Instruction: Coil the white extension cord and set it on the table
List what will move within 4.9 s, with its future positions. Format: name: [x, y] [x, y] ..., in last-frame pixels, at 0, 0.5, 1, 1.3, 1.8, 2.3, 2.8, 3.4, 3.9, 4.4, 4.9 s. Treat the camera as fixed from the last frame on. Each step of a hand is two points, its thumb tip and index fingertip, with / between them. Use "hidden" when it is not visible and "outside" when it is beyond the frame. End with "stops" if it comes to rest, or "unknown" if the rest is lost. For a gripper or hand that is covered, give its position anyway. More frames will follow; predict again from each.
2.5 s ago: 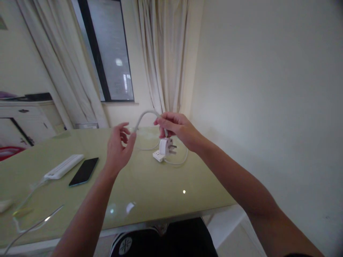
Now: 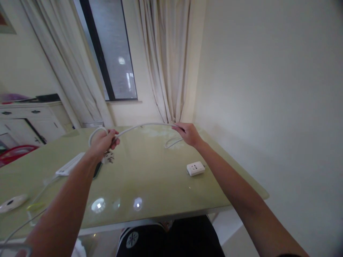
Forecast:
white extension cord: [155, 126] [152, 136] [158, 140] [163, 144] [161, 145] [162, 147] [146, 127] [141, 142] [143, 129] [155, 139] [145, 136]
left hand: [117, 130]/[118, 134] [145, 130]/[148, 129] [156, 140]/[163, 155] [146, 127]/[137, 146] [135, 122]/[129, 141] [148, 128]/[142, 141] [101, 106]/[103, 117] [148, 126]/[144, 134] [128, 125]/[123, 135] [134, 124]/[136, 134] [126, 118]/[129, 122]
right hand: [172, 127]/[172, 130] [153, 125]/[156, 128] [163, 112]/[164, 114] [160, 120]/[155, 126] [152, 129]/[155, 129] [148, 134]/[152, 134] [161, 144]/[159, 141] [141, 141]/[140, 143] [160, 132]/[161, 134] [163, 121]/[169, 124] [169, 136]/[168, 133]

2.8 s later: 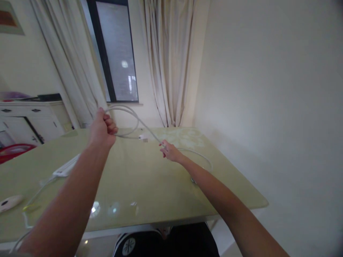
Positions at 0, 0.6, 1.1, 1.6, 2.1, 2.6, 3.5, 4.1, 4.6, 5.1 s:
white extension cord: [147, 131] [142, 145] [145, 133] [156, 143] [146, 139] [135, 132] [162, 153] [182, 147] [196, 147] [195, 146]
left hand: [105, 108]/[106, 120] [149, 130]/[145, 137] [130, 128]/[125, 137] [136, 127]/[138, 137] [129, 121]/[131, 125] [124, 123]/[123, 128] [159, 139]/[155, 149] [174, 146]/[173, 148] [174, 155]/[177, 156] [174, 155]/[178, 156]
right hand: [161, 148]/[160, 145] [142, 144]/[141, 146] [161, 136]/[162, 138] [165, 125]/[170, 128] [169, 140]/[168, 137] [177, 143]/[181, 144] [164, 140]/[158, 128] [181, 133]/[183, 137] [202, 142]/[202, 146] [198, 144]/[201, 141]

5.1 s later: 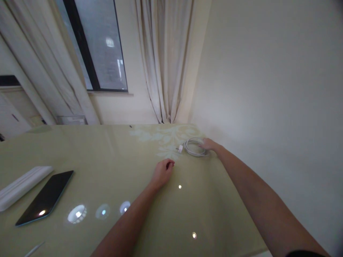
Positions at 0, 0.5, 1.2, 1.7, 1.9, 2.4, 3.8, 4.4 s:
white extension cord: [195, 148] [196, 147] [196, 148] [198, 150] [200, 151] [200, 151] [167, 172] [167, 178]
left hand: [171, 164]/[175, 164] [171, 166]/[174, 166] [171, 166]/[174, 166] [171, 166]/[175, 167] [171, 166]/[175, 165] [175, 175]/[171, 181] [148, 171]/[152, 167] [148, 161]/[150, 163]
right hand: [199, 145]/[201, 142] [207, 137]/[206, 134] [200, 139]/[200, 140] unknown

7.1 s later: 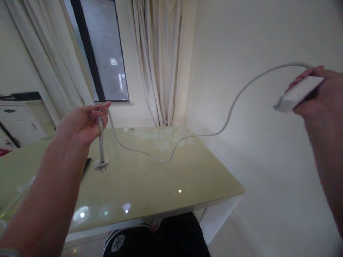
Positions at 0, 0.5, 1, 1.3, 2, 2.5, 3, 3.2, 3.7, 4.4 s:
white extension cord: [174, 150] [166, 151] [155, 138] [154, 140] [157, 143] [154, 144] [155, 139] [155, 139] [153, 140] [156, 143]
left hand: [102, 111]/[108, 104] [97, 105]/[102, 99] [123, 146]/[122, 140] [138, 152]/[129, 147] [156, 158]/[157, 147] [156, 155]/[156, 156] [165, 166]/[165, 159] [165, 173]/[162, 168] [156, 162]/[157, 157] [152, 156]/[154, 153]
right hand: [312, 70]/[310, 71] [244, 75]/[237, 76] [185, 141]/[185, 141] [174, 146]/[171, 147] [170, 155]/[167, 161] [181, 145]/[167, 149] [183, 136]/[185, 136] [195, 121]/[201, 114] [167, 150]/[169, 150] [169, 154]/[170, 151]

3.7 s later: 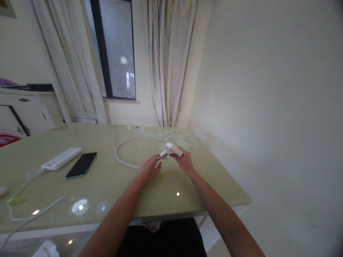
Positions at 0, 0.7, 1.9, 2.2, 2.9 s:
right hand: [173, 152]/[173, 152] [174, 156]/[174, 154] [166, 153]/[164, 153] [168, 151]/[162, 159] [159, 161]/[159, 150]

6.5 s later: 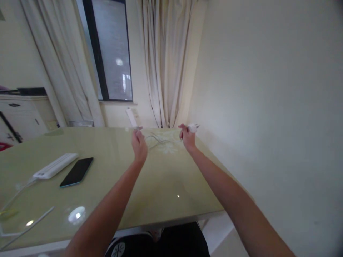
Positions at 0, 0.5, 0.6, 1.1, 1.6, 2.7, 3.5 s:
white extension cord: [160, 141] [162, 143] [164, 143] [165, 148] [162, 150] [160, 149] [159, 154]
left hand: [137, 127]/[140, 126] [150, 153]/[154, 154] [153, 155]/[156, 155] [166, 161]/[166, 162] [154, 152]/[157, 157] [161, 155]/[158, 155] [154, 154]/[157, 157]
right hand: [182, 123]/[178, 128] [170, 151]/[168, 158] [173, 150]/[169, 157] [161, 158]/[159, 160] [160, 161]/[156, 159] [165, 155]/[168, 149] [165, 159]/[160, 161]

